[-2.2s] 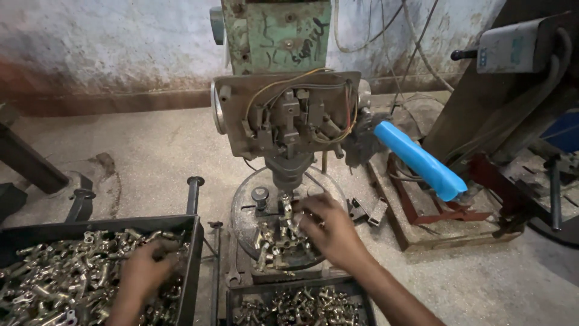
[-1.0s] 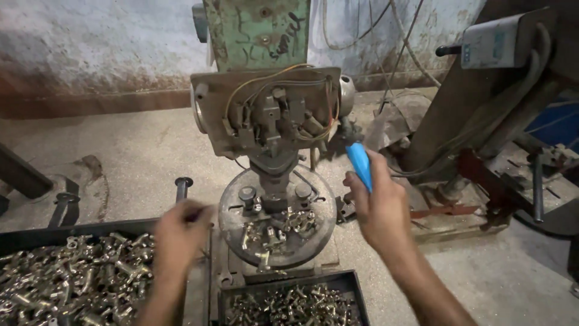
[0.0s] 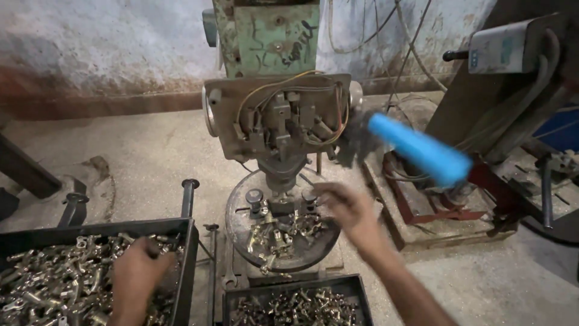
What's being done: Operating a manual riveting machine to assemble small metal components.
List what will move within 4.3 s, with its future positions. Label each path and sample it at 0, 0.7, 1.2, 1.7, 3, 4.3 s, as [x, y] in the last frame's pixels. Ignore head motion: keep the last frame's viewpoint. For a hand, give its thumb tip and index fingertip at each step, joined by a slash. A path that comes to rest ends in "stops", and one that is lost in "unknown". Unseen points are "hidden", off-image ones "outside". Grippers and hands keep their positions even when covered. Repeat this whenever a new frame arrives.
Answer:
blue-handled press lever: [418, 150] [418, 150] [388, 165] [358, 171] [407, 161] [407, 161]
small metal fitting: hidden [266, 217] [284, 201] [284, 201] [280, 212] hidden
small metal fitting: hidden hidden hidden hidden [157, 239] [236, 230]
left hand: [171, 256]/[155, 254] [256, 229]/[258, 216] [250, 209]/[244, 204] [168, 282]/[166, 275] [152, 245]/[154, 233] [232, 230]/[235, 225]
right hand: [321, 200]/[315, 191] [360, 170]/[358, 163] [379, 182]/[389, 140] [346, 176]/[360, 152] [298, 222]/[298, 216] [275, 256]/[268, 220]

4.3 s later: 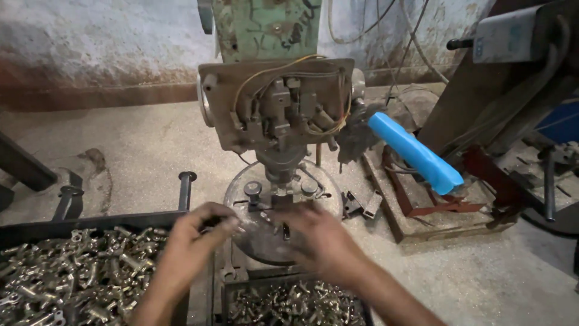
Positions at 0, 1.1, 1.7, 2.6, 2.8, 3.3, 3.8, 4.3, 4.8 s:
blue-handled press lever: [414, 152] [385, 157] [361, 158] [414, 152] [414, 152] [371, 163] [363, 156] [417, 148] [417, 148]
small metal fitting: [237, 224] [285, 190] [285, 190] [285, 190] [285, 190] hidden hidden hidden hidden
small metal fitting: hidden hidden hidden [224, 215] [273, 200] [283, 190] stops
left hand: [234, 224]/[236, 219] [242, 207]/[236, 202] [169, 283]/[169, 269] [223, 227]/[225, 212] [265, 221]/[266, 209] [223, 205]/[217, 200] [152, 314]/[154, 311] [162, 258]/[164, 252] [248, 224]/[250, 210]
right hand: [278, 251]/[270, 213] [378, 173]/[387, 149] [346, 164]/[362, 142] [333, 199]/[325, 185] [400, 157]/[399, 149] [361, 169]/[378, 142] [347, 161]/[367, 135] [313, 202]/[300, 191] [397, 160]/[400, 150]

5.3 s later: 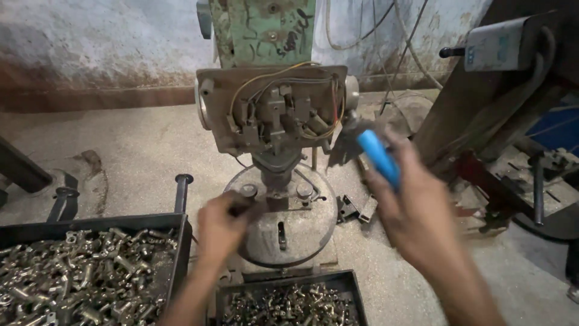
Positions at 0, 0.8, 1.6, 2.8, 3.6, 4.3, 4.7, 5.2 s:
blue-handled press lever: [380, 159] [355, 166] [355, 165] [384, 157] [352, 168] [401, 156] [401, 156] [358, 171]
small metal fitting: hidden hidden [128, 242] [263, 196] [270, 203] [270, 203] hidden hidden
small metal fitting: hidden hidden hidden hidden hidden [199, 230] [265, 197] [272, 202]
left hand: [261, 207]/[252, 208] [157, 284]/[150, 283] [163, 237]/[149, 223] [268, 205]/[258, 208] [151, 311]/[154, 291] [194, 224]/[201, 216] [273, 204]/[267, 203] [151, 272]/[148, 268]
right hand: [372, 180]/[384, 139] [342, 172]/[359, 148] [345, 172]/[358, 161] [375, 181]/[387, 133] [338, 184]/[343, 164] [318, 218]/[311, 191] [478, 141]/[469, 119] [347, 193]/[364, 165]

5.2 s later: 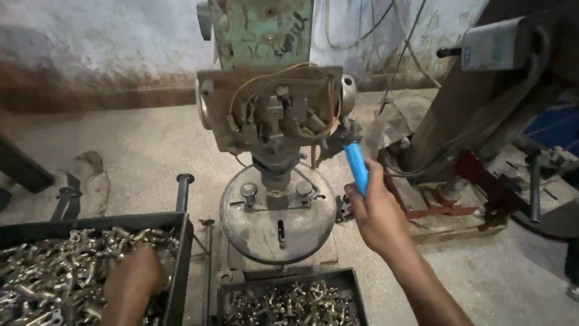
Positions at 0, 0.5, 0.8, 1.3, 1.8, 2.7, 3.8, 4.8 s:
blue-handled press lever: [358, 168] [359, 168] [400, 155] [400, 155] [400, 155] [353, 165] [401, 153] [354, 170]
small metal fitting: hidden hidden hidden [228, 218] [272, 190] [281, 242] stops
small metal fitting: hidden hidden hidden hidden hidden hidden [266, 208] [282, 229]
left hand: [154, 268]/[151, 265] [154, 264]/[151, 270] [154, 263]/[148, 267] [223, 223]/[229, 207] [274, 198]/[263, 197] [144, 280]/[146, 280] [273, 207]/[268, 204] [159, 271]/[151, 268]
right hand: [348, 190]/[364, 162] [352, 185]/[363, 161] [319, 206]/[306, 190] [314, 213]/[307, 190] [494, 127]/[474, 102] [343, 181]/[361, 145] [459, 136]/[459, 121] [346, 191]/[366, 172]

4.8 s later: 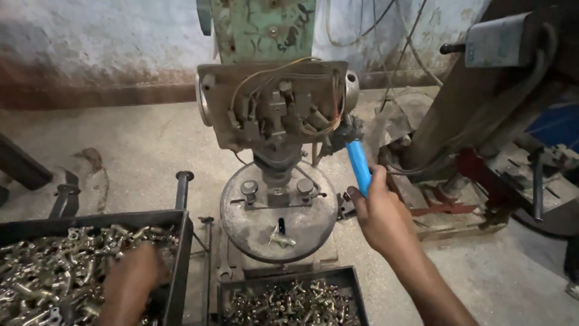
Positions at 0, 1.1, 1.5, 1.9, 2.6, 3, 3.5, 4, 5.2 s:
blue-handled press lever: [360, 168] [413, 151] [413, 151] [400, 156] [364, 166] [408, 155] [408, 155] [408, 155] [393, 170]
small metal fitting: hidden hidden [270, 205] [282, 190] [273, 226] stops
small metal fitting: hidden hidden hidden hidden hidden hidden [170, 227] [275, 191] [280, 190]
left hand: [162, 267]/[154, 264] [165, 251]/[141, 253] [259, 220]/[258, 209] [273, 198]/[261, 197] [154, 269]/[155, 271] [146, 269]/[150, 269] [174, 238]/[164, 228] [278, 204]/[272, 200] [159, 282]/[155, 279]
right hand: [352, 189]/[372, 171] [317, 219]/[309, 194] [452, 144]/[454, 134] [403, 191]/[410, 159] [351, 182]/[368, 163] [335, 198]/[322, 190] [342, 194]/[338, 178] [484, 135]/[485, 115] [391, 169]/[343, 181]

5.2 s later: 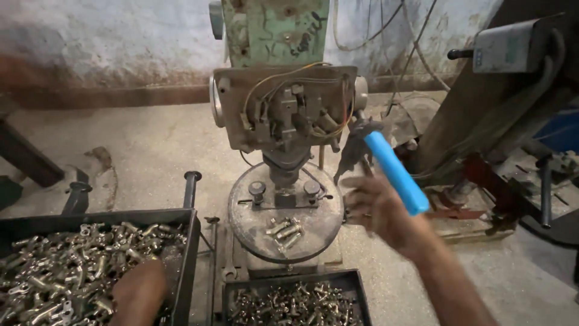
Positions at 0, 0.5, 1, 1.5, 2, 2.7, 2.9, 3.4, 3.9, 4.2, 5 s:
blue-handled press lever: [396, 172] [412, 153] [412, 153] [412, 153] [406, 155] [367, 168] [361, 170] [395, 173] [411, 151] stops
small metal fitting: [284, 192] [284, 193] [265, 217] stops
small metal fitting: hidden hidden [172, 229] [279, 201] [282, 191] [283, 193] [283, 193] [283, 193] [283, 193] [280, 193] hidden
small metal fitting: hidden hidden hidden hidden hidden hidden hidden hidden [146, 238] [204, 210] [279, 187]
left hand: [162, 283]/[158, 280] [170, 254]/[168, 253] [193, 236]/[171, 232] [275, 215]/[274, 204] [280, 199]/[272, 209] [161, 280]/[151, 273] [155, 276]/[155, 279] [155, 269]/[149, 263] [157, 241]/[147, 229] [202, 225]/[203, 210] [279, 193]/[270, 197]
right hand: [394, 171]/[346, 183] [308, 232]/[300, 195] [340, 200]/[335, 183] [456, 143]/[458, 134] [410, 179]/[420, 129] [358, 195]/[378, 182] [349, 188]/[369, 170] [365, 185]/[338, 184] [301, 235]/[294, 195] [306, 229]/[298, 196] [498, 133]/[476, 111]

